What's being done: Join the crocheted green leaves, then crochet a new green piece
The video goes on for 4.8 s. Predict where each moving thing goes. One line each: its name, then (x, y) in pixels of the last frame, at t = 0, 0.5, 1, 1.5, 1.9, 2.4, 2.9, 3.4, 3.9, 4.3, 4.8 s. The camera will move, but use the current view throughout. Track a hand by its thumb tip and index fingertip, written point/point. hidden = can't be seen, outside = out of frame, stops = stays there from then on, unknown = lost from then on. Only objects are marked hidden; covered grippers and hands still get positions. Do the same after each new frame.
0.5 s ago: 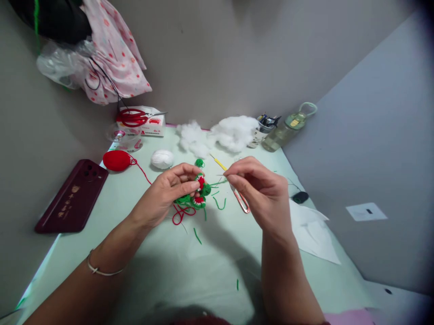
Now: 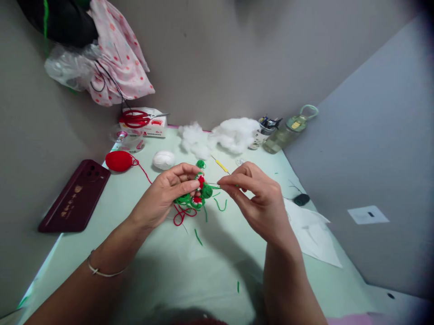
green, red and white crocheted piece: (198, 193) (202, 200) (202, 198) (197, 197) (198, 197) (192, 194) (193, 193) (195, 194) (196, 190) (190, 187) (190, 187)
metal yarn needle: (214, 183) (210, 188) (206, 192) hidden hidden hidden hidden hidden (231, 172) (205, 178) (203, 180)
left hand: (203, 182)/(201, 176) (206, 186)/(206, 183) (210, 187)/(206, 182) (206, 181)/(200, 177) (206, 182)/(200, 178) (203, 184)/(199, 179) (201, 183)/(196, 179) (203, 182)/(198, 178) (203, 182)/(197, 179) (193, 174)/(190, 168) (193, 173)/(191, 167)
right hand: (226, 184)/(218, 186) (219, 187)/(214, 190) (215, 186)/(202, 182) (210, 191)/(200, 185) (213, 190)/(204, 190) (208, 191)/(197, 192) (206, 190)/(197, 189) (209, 189)/(195, 190) (226, 182)/(226, 187) (215, 181)/(210, 186) (214, 184)/(208, 190)

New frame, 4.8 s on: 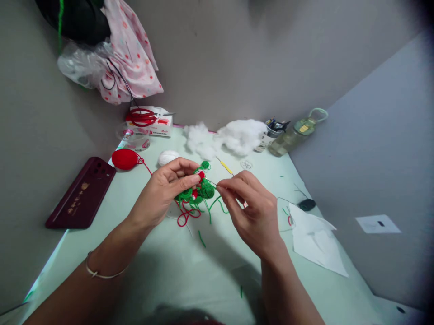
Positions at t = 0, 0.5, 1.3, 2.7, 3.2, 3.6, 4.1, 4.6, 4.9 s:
green, red and white crocheted piece: (199, 190) (198, 190) (204, 193) (205, 206) (197, 193) (197, 193) (198, 196) stops
metal yarn needle: (212, 182) (211, 184) hidden (245, 163) (221, 178) (215, 187) (214, 190) (214, 193) hidden
left hand: (202, 175)/(200, 169) (204, 175)/(204, 170) (212, 185)/(207, 183) (218, 195)/(211, 198) (208, 181)/(206, 183) (207, 182)/(206, 183) (208, 189)/(208, 188) stops
right hand: (223, 188)/(216, 193) (222, 189)/(216, 194) (211, 186)/(212, 187) (243, 168)/(244, 171) (231, 185)/(224, 187) (226, 192)/(219, 195) (225, 195)/(218, 199) (218, 193)/(213, 198) (213, 189)/(211, 196)

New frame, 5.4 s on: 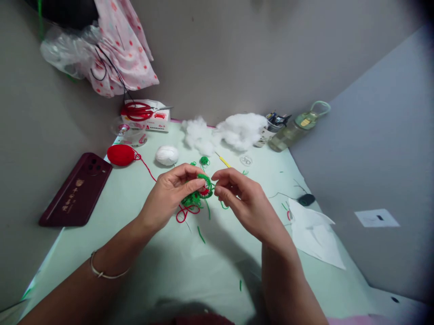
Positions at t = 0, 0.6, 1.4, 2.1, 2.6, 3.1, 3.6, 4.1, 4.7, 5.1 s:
green, red and white crocheted piece: (199, 191) (205, 207) (205, 207) (208, 238) (200, 234) (200, 232) (200, 233) (198, 230) (197, 224) (196, 225)
orange thread snips: (245, 195) (245, 195) (245, 195) (245, 195) (245, 195) (245, 195) (245, 195) (243, 191) (225, 196) (208, 211)
left hand: (206, 181)/(205, 181) (216, 195)/(211, 202) (214, 192)/(208, 204) (217, 217)/(206, 225) (210, 215)/(201, 223) (207, 213)/(201, 222) (209, 215)/(204, 222) (202, 214)/(201, 214) (202, 211)/(197, 208) (201, 210)/(196, 208)
right hand: (218, 189)/(212, 186) (213, 188)/(214, 193) (212, 184)/(216, 193) (227, 192)/(227, 199) (208, 214)/(202, 215) (223, 202)/(217, 187) (218, 202)/(212, 203) (242, 194)/(242, 188) (223, 201)/(228, 202) (206, 215)/(205, 217)

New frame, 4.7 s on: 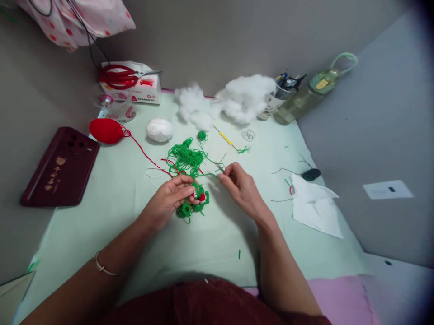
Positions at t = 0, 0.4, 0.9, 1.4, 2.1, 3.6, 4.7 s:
metal yarn needle: (224, 156) (224, 156) (224, 156) (224, 156) (224, 156) hidden (200, 186)
orange thread snips: (223, 171) (204, 186) (202, 189) (247, 165) (250, 180) stops
small green crocheted ball: (202, 135) (202, 135) (202, 135) (202, 135) (202, 135) (200, 155) (202, 157)
left hand: (199, 187)/(194, 185) (198, 186)/(193, 184) (199, 189)/(195, 187) (195, 185)/(194, 184) (194, 186)/(192, 188) (201, 174)/(209, 178) (196, 192)/(210, 180)
right hand: (222, 176)/(228, 178) (203, 191)/(203, 194) (201, 192)/(200, 198) (243, 166)/(244, 168) (203, 208)/(197, 197) (203, 202)/(207, 206) (200, 193)/(198, 193)

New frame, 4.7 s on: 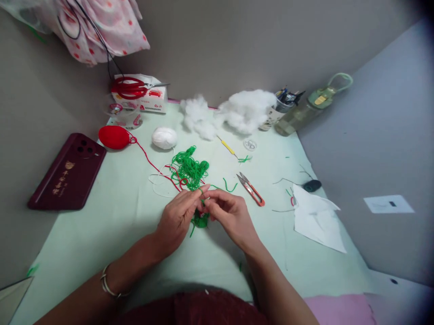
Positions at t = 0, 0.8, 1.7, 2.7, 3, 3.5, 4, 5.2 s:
metal yarn needle: (203, 194) (204, 194) (204, 194) (202, 194) (206, 191) (200, 193) (198, 193) (306, 114)
small green crocheted ball: (204, 166) (204, 166) (204, 166) (204, 166) (204, 166) (204, 166) (204, 166) (238, 181)
left hand: (198, 200)/(212, 189) (199, 201)/(214, 190) (199, 202)/(213, 187) (193, 199)/(209, 184) (193, 198)/(207, 187) (198, 196)/(195, 195) (196, 194)/(192, 199) (184, 213)/(188, 214)
right hand: (203, 202)/(200, 201) (207, 199)/(203, 209) (209, 199)/(199, 203) (206, 199)/(199, 204) (206, 197)/(200, 203) (206, 199)/(197, 199) (206, 199)/(198, 201) (290, 124)/(291, 137)

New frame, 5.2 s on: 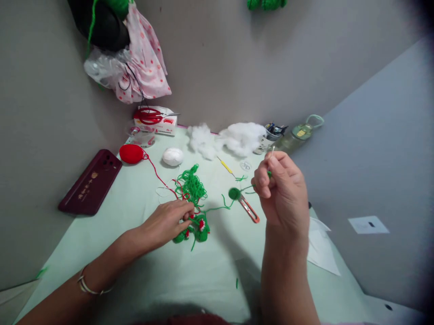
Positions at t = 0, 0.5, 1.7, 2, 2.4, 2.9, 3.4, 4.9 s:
green, red and white crocheted piece: (193, 227) (202, 179) (210, 174) (211, 180) (207, 188) (204, 176) stops
metal yarn needle: (273, 151) (233, 167) hidden hidden (233, 156) (232, 161) (237, 166) (220, 171)
small green crocheted ball: (234, 193) (224, 180) (225, 185) (224, 184) (220, 187) (215, 191) (217, 194) hidden
left hand: (187, 223)/(190, 223) (207, 167)/(203, 173) (214, 180)/(221, 165) (221, 183)/(213, 175) (215, 176)/(211, 176) (211, 165)/(207, 167) (214, 168)/(210, 168) (215, 171)/(211, 171)
right hand: (267, 155)/(269, 163) (239, 167)/(229, 167) (229, 174)/(224, 176) (229, 176)/(227, 183) (237, 164)/(226, 166) (233, 165)/(232, 172) (231, 171)/(235, 175) (225, 171)/(224, 175)

